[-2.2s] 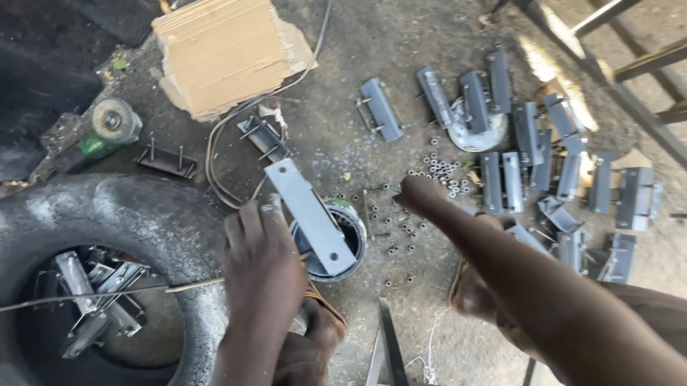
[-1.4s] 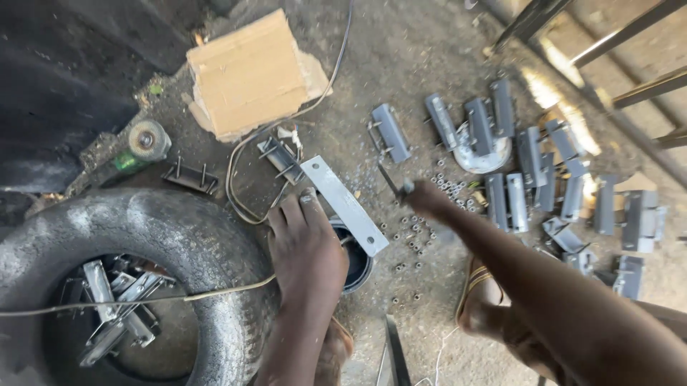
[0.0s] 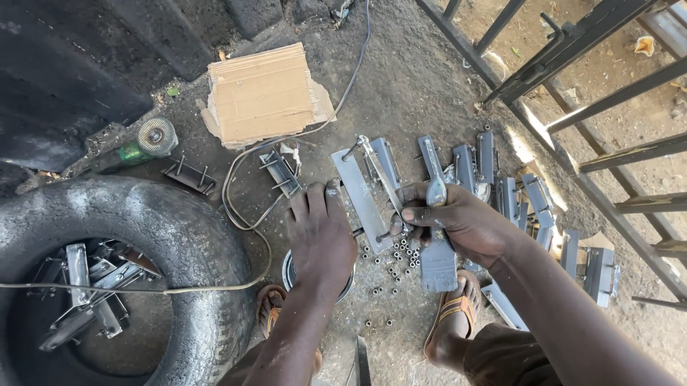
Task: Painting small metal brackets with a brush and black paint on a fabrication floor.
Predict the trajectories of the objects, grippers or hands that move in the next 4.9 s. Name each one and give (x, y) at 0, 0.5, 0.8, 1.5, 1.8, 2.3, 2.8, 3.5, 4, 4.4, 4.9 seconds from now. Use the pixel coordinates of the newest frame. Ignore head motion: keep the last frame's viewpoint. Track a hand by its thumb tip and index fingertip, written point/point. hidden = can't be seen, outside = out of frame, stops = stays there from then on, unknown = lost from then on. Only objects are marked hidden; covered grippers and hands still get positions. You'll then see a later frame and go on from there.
paintbrush: (437, 238) (438, 236) (432, 215) (411, 208) (407, 205) (401, 173) (397, 154) (331, 198) (420, 257) (417, 224) (428, 258)
grey painted angle bracket: (361, 199) (364, 200) (364, 203) (378, 213) (380, 214) (413, 202) (409, 149) (408, 156) stops
steel angle bracket with welded nuts: (281, 174) (281, 174) (281, 174) (281, 174) (281, 174) (281, 174) (281, 174) (293, 174) (359, 207) (369, 223) (379, 214)
long metal strip with two bolts: (380, 178) (375, 190) (378, 194) (382, 210) (384, 210) (414, 200) (410, 147) (411, 155) stops
long metal strip with two bolts: (278, 175) (278, 175) (278, 175) (278, 175) (278, 175) (278, 175) (278, 175) (290, 175) (362, 206) (380, 221) (416, 216)
left hand: (330, 226)/(333, 193) (336, 226)/(333, 189) (337, 227)/(334, 192) (352, 243)/(346, 211) (356, 260)/(345, 205) (379, 261)/(353, 226) (374, 282)/(352, 246) (332, 230)/(311, 213) (368, 173)/(363, 187) (361, 185)/(338, 205) (378, 198)/(353, 201)
right hand: (403, 214)/(395, 207) (400, 224)/(393, 218) (400, 219)/(397, 205) (384, 226)/(388, 223) (383, 217)/(399, 197) (411, 204)/(430, 205) (395, 155)/(398, 147) (309, 192)/(309, 192) (382, 241)/(377, 222) (384, 218)/(386, 220) (408, 215)/(409, 214)

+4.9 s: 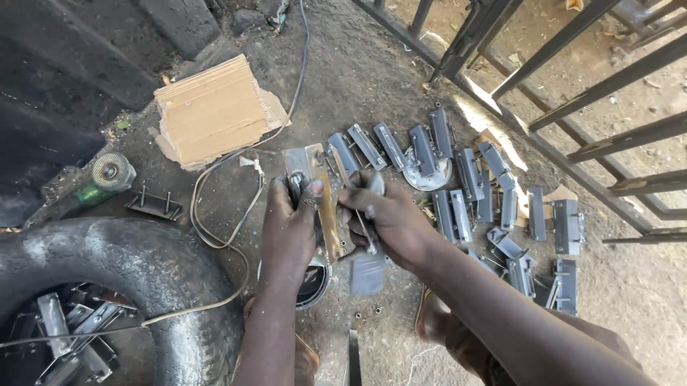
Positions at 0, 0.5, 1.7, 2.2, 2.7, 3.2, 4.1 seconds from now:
paintbrush: (370, 236) (351, 197) (342, 212) (377, 217) (388, 211) (377, 205) (328, 241)
steel angle bracket with welded nuts: (322, 204) (278, 219) (282, 224) (308, 223) (341, 206) (343, 189) (162, 191)
long metal strip with two bolts: (352, 198) (321, 187) hidden hidden (333, 188) stops
short metal strip with two bolts: hidden hidden (334, 194) (325, 199) (315, 203) (306, 208) (306, 208)
left hand: (316, 189)/(298, 196) (262, 177)/(280, 195) (269, 218)/(269, 209) (301, 209)/(304, 202) (311, 205)/(308, 195) (342, 218)/(343, 222) (164, 220)/(171, 218)
right hand: (343, 199)/(346, 198) (329, 205)/(323, 198) (327, 229)/(332, 236) (320, 195)/(327, 174) (352, 166)/(352, 163) (365, 144)/(361, 148) (332, 189)/(331, 226)

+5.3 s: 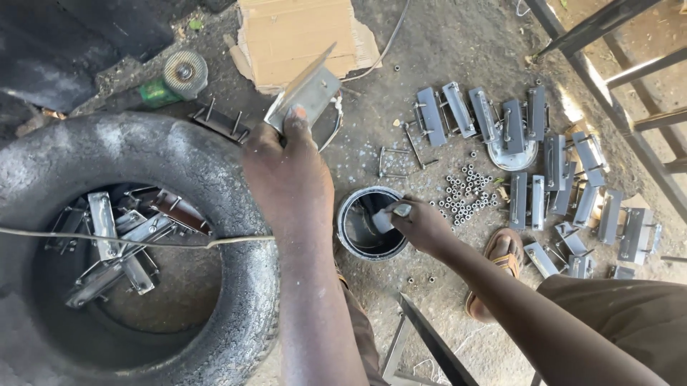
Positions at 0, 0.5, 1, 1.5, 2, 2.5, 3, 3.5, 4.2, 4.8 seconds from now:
paintbrush: (392, 216) (406, 199) (517, 105) (522, 103) (563, 80) (565, 80) (569, 80) (556, 91) (524, 117) (559, 76)
steel angle bracket with welded nuts: (304, 96) (337, 107) (392, 96) (467, 116) (461, 98) (462, 98) (470, 95) (417, 99) (447, 121) (466, 146)
left hand: (297, 118)/(310, 136) (325, 122)/(332, 140) (369, 119)/(384, 147) (434, 114)/(450, 142) (416, 109)/(435, 136) (412, 106)/(435, 136) (421, 105)/(442, 137) (400, 119)/(394, 130) (423, 127)/(416, 140) (444, 144)/(438, 163)
right hand: (392, 217)/(388, 214) (427, 179)/(416, 189) (556, 81)/(522, 93) (546, 81)/(523, 89) (589, 57)/(568, 66) (597, 54)/(575, 65) (593, 64)/(579, 68) (560, 97)/(557, 79) (524, 125)/(518, 111) (547, 87)/(552, 71)

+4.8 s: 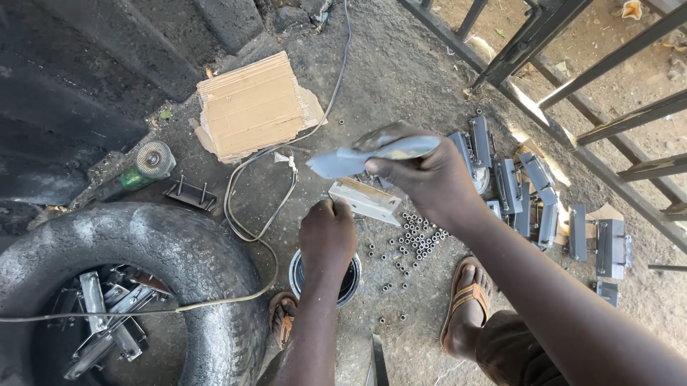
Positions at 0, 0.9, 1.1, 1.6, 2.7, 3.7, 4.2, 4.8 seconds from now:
paintbrush: (370, 157) (390, 140) (373, 153) (402, 141) (396, 142) (436, 112) (397, 143) (415, 131)
steel angle bracket with welded nuts: (365, 200) (361, 180) (362, 182) (349, 171) (328, 164) (336, 157) (343, 160) (342, 155)
left hand: (341, 204)/(347, 217) (331, 196)/(347, 204) (334, 196)/(346, 203) (321, 192)/(331, 195) (302, 197)/(310, 195) (306, 187)/(318, 185) (310, 182)/(315, 182) (304, 178)/(317, 194)
right hand: (363, 166)/(364, 153) (384, 150)/(387, 138) (370, 159)/(372, 145) (393, 146)/(398, 133) (389, 145)/(395, 139) (445, 103)/(442, 100) (407, 132)/(399, 130) (421, 121)/(417, 125)

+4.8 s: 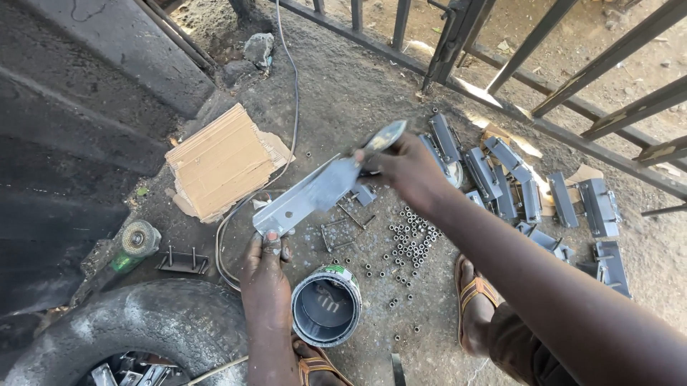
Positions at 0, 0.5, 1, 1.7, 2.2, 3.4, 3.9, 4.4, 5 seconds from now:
paintbrush: (356, 164) (348, 171) (345, 183) (355, 180) (397, 149) (390, 138) (391, 150) (348, 171) (348, 188)
steel angle bracket with welded nuts: (301, 199) (338, 219) (317, 216) (328, 219) (314, 213) (320, 215) (313, 214) (318, 213) (306, 217)
left hand: (268, 232)/(286, 243) (289, 257)/(301, 248) (285, 251)/(294, 244) (299, 232)/(305, 241) (269, 239)/(286, 251) (277, 261)/(282, 235) (272, 252)/(283, 244) (287, 253)/(300, 241) (273, 256)/(286, 249)
right hand: (359, 154)/(358, 157) (356, 151)/(358, 162) (351, 163)/(352, 179) (358, 160)/(356, 161) (401, 135)/(406, 130) (400, 121)/(405, 125) (396, 133)/(400, 133) (356, 154)/(356, 154) (361, 180)/(352, 181)

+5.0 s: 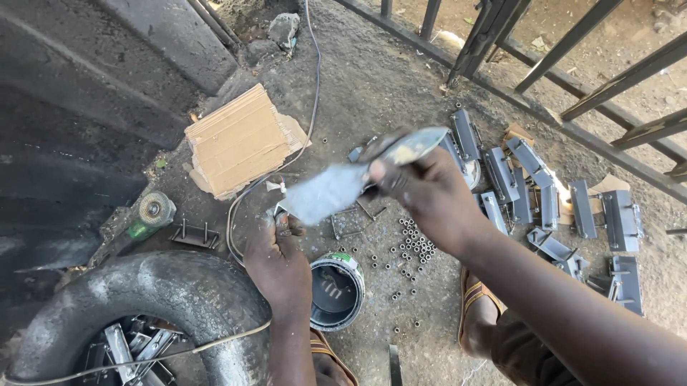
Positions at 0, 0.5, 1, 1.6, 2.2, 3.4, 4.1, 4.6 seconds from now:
paintbrush: (363, 176) (385, 155) (362, 176) (409, 148) (413, 146) (382, 169) (392, 150) (374, 160)
steel angle bracket with welded nuts: (317, 202) (276, 186) (317, 199) (326, 198) (337, 255) (334, 219) (329, 208) (308, 212)
left hand: (281, 238)/(295, 232) (241, 226)/(262, 230) (288, 218)/(296, 230) (285, 228)/(299, 224) (327, 259)/(344, 252) (309, 244)/(310, 232) (303, 241)/(299, 227) (287, 247)/(284, 234)
right hand: (377, 169)/(368, 169) (379, 161)/(400, 158) (366, 173)/(372, 164) (417, 140)/(417, 135) (413, 137)/(417, 142) (387, 168)/(384, 160) (390, 157)/(392, 146) (367, 167)/(376, 154)

